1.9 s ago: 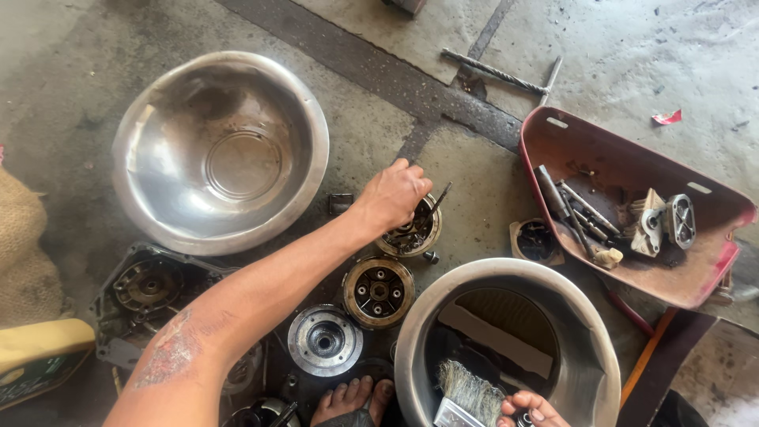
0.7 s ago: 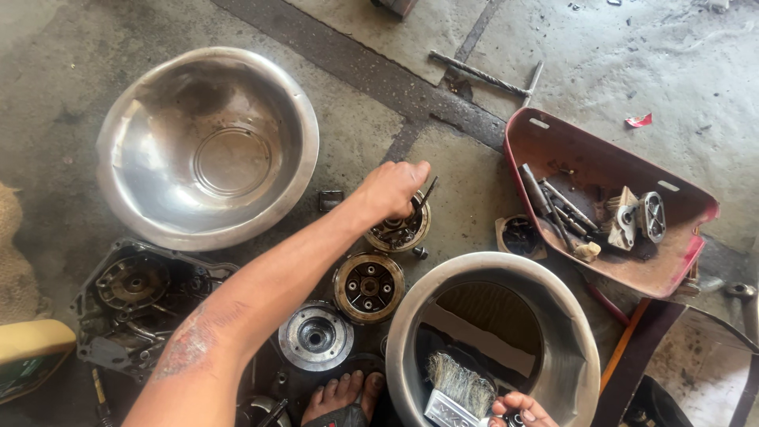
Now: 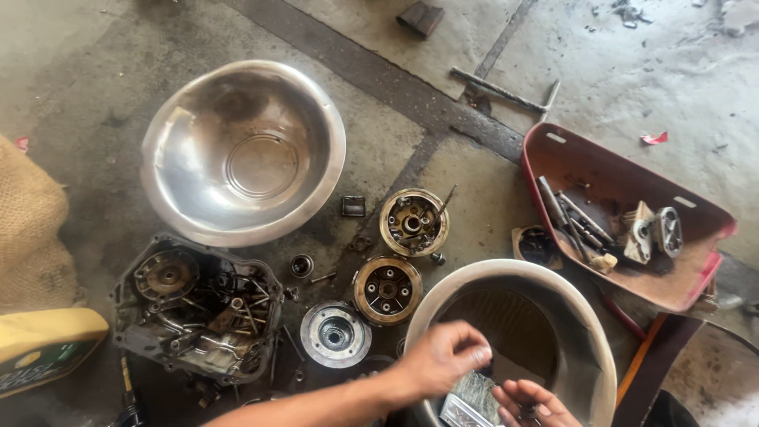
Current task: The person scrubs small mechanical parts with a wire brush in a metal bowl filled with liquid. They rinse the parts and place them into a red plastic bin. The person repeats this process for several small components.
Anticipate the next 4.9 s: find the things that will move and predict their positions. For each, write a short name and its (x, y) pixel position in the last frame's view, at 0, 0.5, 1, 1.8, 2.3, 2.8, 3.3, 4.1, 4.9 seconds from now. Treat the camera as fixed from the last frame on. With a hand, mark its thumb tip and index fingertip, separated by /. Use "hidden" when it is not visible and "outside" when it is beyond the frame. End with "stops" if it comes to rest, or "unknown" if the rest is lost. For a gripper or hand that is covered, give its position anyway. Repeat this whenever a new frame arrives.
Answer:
bunch of small dark metal parts: (528, 414) (484, 393) (485, 378) (487, 351) (488, 337) (488, 324) (489, 311) (492, 320) hidden
left hand: (489, 349)/(487, 349) (486, 361)/(506, 379) (489, 352)/(504, 366) (489, 328)/(504, 343) (502, 319)/(495, 319) (501, 311)/(503, 322) (493, 290)/(507, 303) (499, 294)/(497, 319) (514, 322)/(517, 321)
right hand: (540, 403)/(521, 381) (503, 407)/(494, 386) (513, 405)/(497, 379) (556, 418)/(545, 383) (558, 423)/(548, 396) (564, 392)/(554, 372) (549, 337)/(534, 327) (531, 346)/(512, 332) (518, 337)/(522, 319)

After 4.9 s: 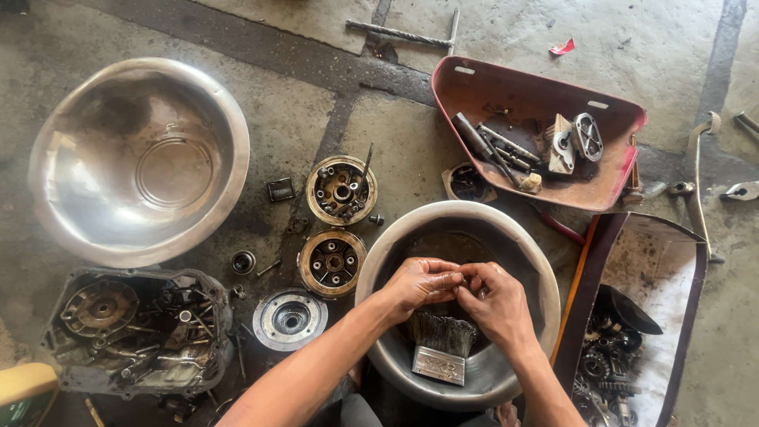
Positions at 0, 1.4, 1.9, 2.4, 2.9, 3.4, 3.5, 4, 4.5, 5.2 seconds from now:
bunch of small dark metal parts: hidden (446, 279) (456, 283) (447, 281) (438, 280) (477, 285) (487, 286) (486, 300) (486, 312) (478, 316)
left hand: (457, 275)/(461, 272) (437, 261)/(452, 263) (453, 262)/(455, 278) (454, 262)/(447, 273) (442, 261)/(458, 264) (468, 261)/(468, 282) (478, 269)/(471, 286) (474, 297)/(484, 285) (476, 313)/(506, 295) (461, 292)/(496, 268)
right hand: (460, 289)/(461, 271) (494, 272)/(479, 268) (493, 286)/(477, 277) (484, 277)/(472, 274) (482, 285)/(461, 270) (540, 300)/(515, 280) (546, 301)/(519, 280) (529, 295)/(510, 282) (505, 292)/(483, 289) (501, 290)/(480, 286)

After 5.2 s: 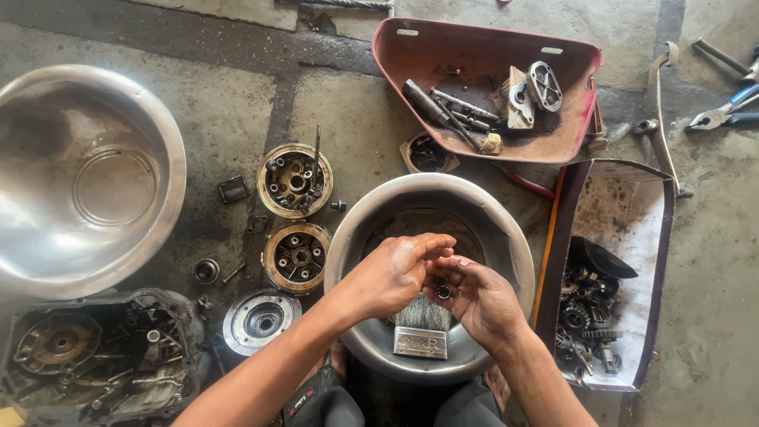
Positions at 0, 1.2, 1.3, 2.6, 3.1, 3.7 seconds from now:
left hand: (419, 270)/(452, 239) (401, 257)/(408, 235) (400, 258)/(416, 233) (417, 283)/(424, 275) (403, 274)/(412, 262) (425, 258)/(439, 249)
right hand: (462, 260)/(441, 258) (518, 278)/(508, 271) (573, 252)/(564, 243) (468, 291)/(466, 271) (471, 296)/(470, 275) (458, 267)/(444, 261)

